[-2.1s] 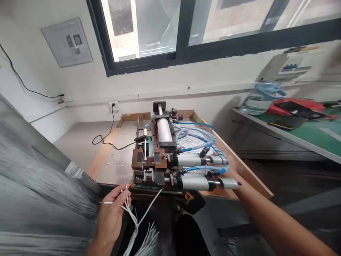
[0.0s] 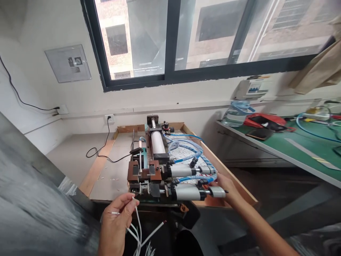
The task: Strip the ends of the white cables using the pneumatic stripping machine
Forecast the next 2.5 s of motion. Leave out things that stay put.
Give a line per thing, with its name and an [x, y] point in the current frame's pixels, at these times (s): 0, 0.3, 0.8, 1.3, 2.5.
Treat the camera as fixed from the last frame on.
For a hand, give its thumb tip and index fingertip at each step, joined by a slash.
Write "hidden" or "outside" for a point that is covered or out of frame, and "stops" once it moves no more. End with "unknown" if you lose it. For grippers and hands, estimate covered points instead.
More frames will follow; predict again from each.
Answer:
red-handled scissors: [192, 177] [206, 180] stops
small bunch of white cables: [137, 231] [136, 242] [132, 225] [137, 220] [141, 227]
left hand: [132, 201]/[132, 197] [129, 204]/[129, 201] [116, 192]/[116, 189] [121, 192]/[119, 191] [123, 197]/[121, 196]
right hand: [212, 178]/[212, 180] [182, 223]/[175, 217] [143, 208]/[138, 212] [144, 200]/[140, 205] [145, 201]/[142, 204]

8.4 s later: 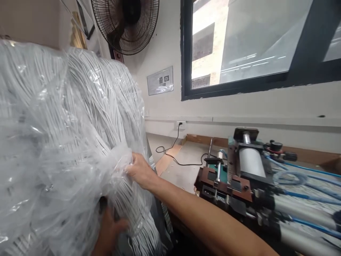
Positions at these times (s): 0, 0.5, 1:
right hand: [116, 166]/[113, 165] [132, 191]/[130, 168] [122, 181]/[122, 172]

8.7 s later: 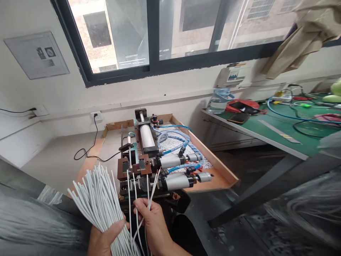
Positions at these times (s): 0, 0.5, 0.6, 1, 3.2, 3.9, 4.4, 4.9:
thick bundle of white cables: [104, 208] [101, 204] [101, 204] [105, 204] [108, 202] stops
bunch of stripped white cables: [150, 199] [147, 195] [145, 194] [149, 201] [142, 194] [147, 194] [151, 200] [143, 200]
left hand: [124, 218]/[120, 213] [122, 215]/[118, 210] [122, 215]/[118, 207] [124, 217]/[120, 211] [126, 215]/[122, 201] [127, 214]/[123, 202] [124, 215]/[122, 210] unknown
right hand: [137, 199]/[136, 210] [134, 193]/[134, 199] [133, 193]/[131, 201] [136, 200]/[135, 208] [130, 198]/[129, 204] [134, 198]/[131, 205] [135, 203]/[137, 210] [129, 211]/[131, 217]

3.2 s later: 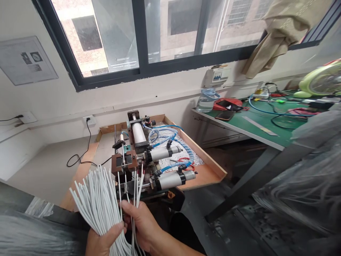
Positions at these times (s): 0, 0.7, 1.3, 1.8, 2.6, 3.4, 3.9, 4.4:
bunch of stripped white cables: [136, 197] [141, 197] [146, 202] [137, 203] [141, 194] [136, 199] [146, 205] [144, 200]
left hand: [121, 220]/[116, 206] [122, 219]/[117, 207] [119, 221]/[117, 215] unknown
right hand: [124, 202]/[124, 208] [128, 201]/[126, 209] [130, 207]/[131, 214] [123, 216]/[125, 221] [126, 198]/[126, 205] [124, 209]/[124, 214] [131, 209]/[131, 215] [130, 207]/[127, 213]

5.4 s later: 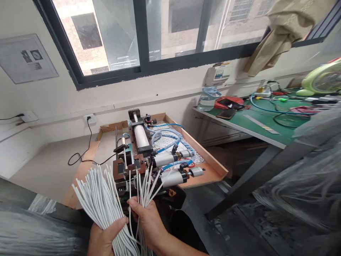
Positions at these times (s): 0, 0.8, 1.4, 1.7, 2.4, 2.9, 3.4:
left hand: [128, 215]/[122, 199] [126, 217]/[124, 217] [127, 219]/[124, 213] [127, 216]/[122, 206] [125, 217]/[120, 205] [129, 218]/[128, 205] [126, 218]/[122, 204]
right hand: [131, 200]/[132, 205] [133, 207]/[134, 214] [134, 206]/[134, 210] [133, 200]/[134, 207] [133, 208]/[133, 215] [126, 213]/[128, 216] [132, 206]/[132, 212]

